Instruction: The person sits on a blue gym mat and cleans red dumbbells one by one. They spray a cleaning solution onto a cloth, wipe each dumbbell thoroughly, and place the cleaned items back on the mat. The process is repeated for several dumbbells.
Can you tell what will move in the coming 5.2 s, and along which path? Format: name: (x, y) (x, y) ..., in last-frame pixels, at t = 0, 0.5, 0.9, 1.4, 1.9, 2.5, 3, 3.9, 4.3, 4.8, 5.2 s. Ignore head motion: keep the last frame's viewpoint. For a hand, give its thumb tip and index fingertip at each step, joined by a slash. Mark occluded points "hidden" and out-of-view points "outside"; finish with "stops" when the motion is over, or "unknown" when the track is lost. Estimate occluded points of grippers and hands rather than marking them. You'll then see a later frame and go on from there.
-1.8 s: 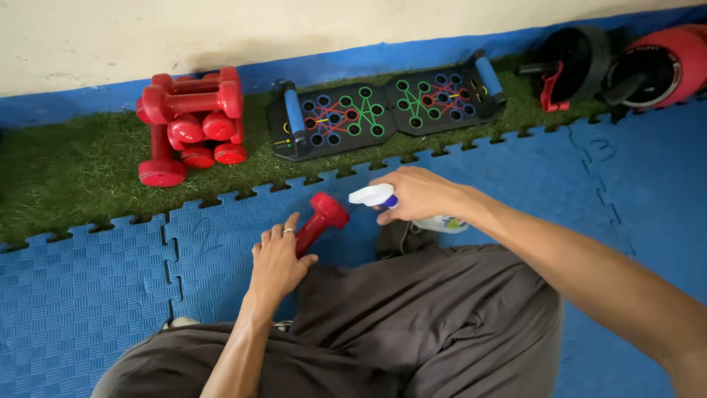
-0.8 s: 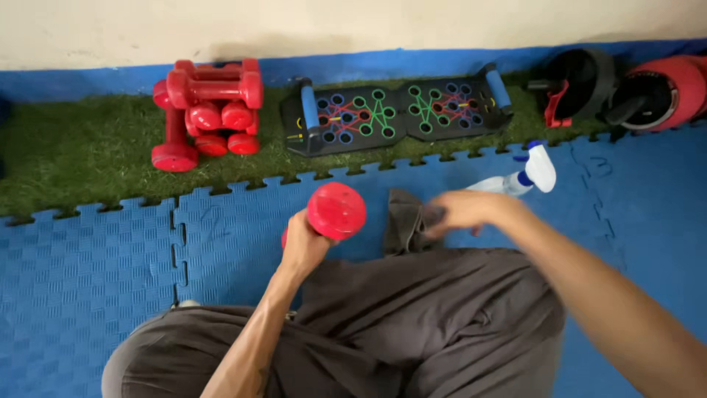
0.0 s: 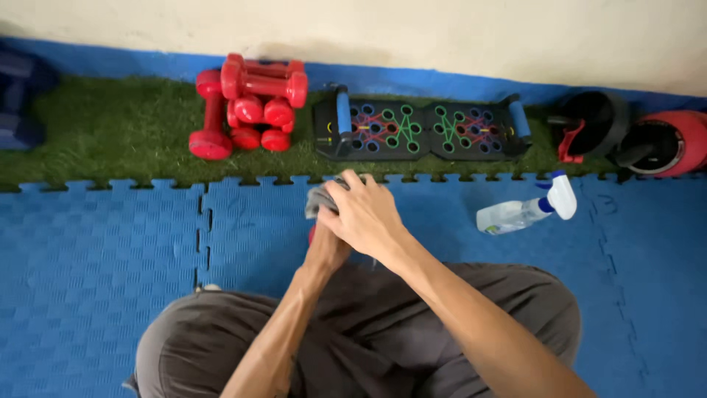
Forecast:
red dumbbell: (323, 221) (339, 202) (322, 210) (315, 199) (345, 209) (350, 193) (347, 197) (340, 192) (340, 189) (342, 201) (335, 191)
gray cloth: (328, 199) (355, 223) (395, 199) (333, 210) (346, 240) (356, 219) (348, 219) (341, 222) (350, 211) (375, 229) (331, 224)
left hand: (357, 224)/(360, 206) (341, 215)/(341, 208) (341, 219)/(330, 193) (309, 187)/(322, 188) (367, 221)/(365, 180) (374, 191)/(352, 169) (363, 167)/(353, 167) (374, 179)/(348, 157) (365, 187)/(345, 162) (373, 179)/(348, 160) (362, 182)/(338, 164)
right hand: (322, 209)/(328, 186) (377, 217)/(366, 214) (418, 187)/(409, 172) (308, 228)/(311, 202) (316, 243)/(326, 211) (333, 240)/(349, 214) (349, 207)/(338, 198) (331, 230)/(335, 231) (320, 222)/(324, 221) (361, 243)/(358, 231) (330, 226)/(328, 207)

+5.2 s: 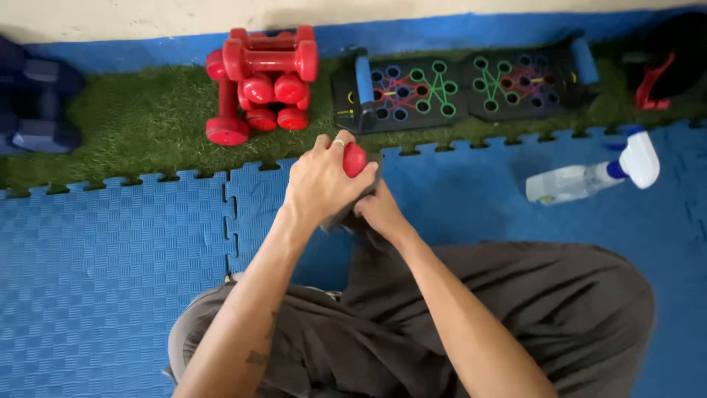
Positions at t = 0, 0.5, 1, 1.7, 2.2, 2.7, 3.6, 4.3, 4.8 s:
red dumbbell: (351, 177) (357, 184) (336, 186) (351, 208) (322, 212) (308, 213) (311, 209) (186, 152) (184, 110)
gray cloth: (353, 210) (390, 188) (374, 182) (383, 197) (391, 214) (385, 182) (368, 231) (331, 183) (309, 199)
left hand: (377, 168)/(350, 148) (387, 151)/(350, 143) (335, 141)/(301, 150) (368, 213)/(349, 181) (311, 199)/(298, 181) (321, 232)/(318, 203) (328, 216)/(331, 201) (209, 142)/(203, 144) (180, 85)/(174, 92)
right hand: (352, 212)/(348, 192) (362, 212)/(368, 216) (373, 210)/(375, 205) (379, 199)/(386, 212) (382, 190)/(390, 201) (372, 182)/(383, 190) (374, 208)/(378, 204) (336, 185)/(346, 180) (310, 212)/(318, 198)

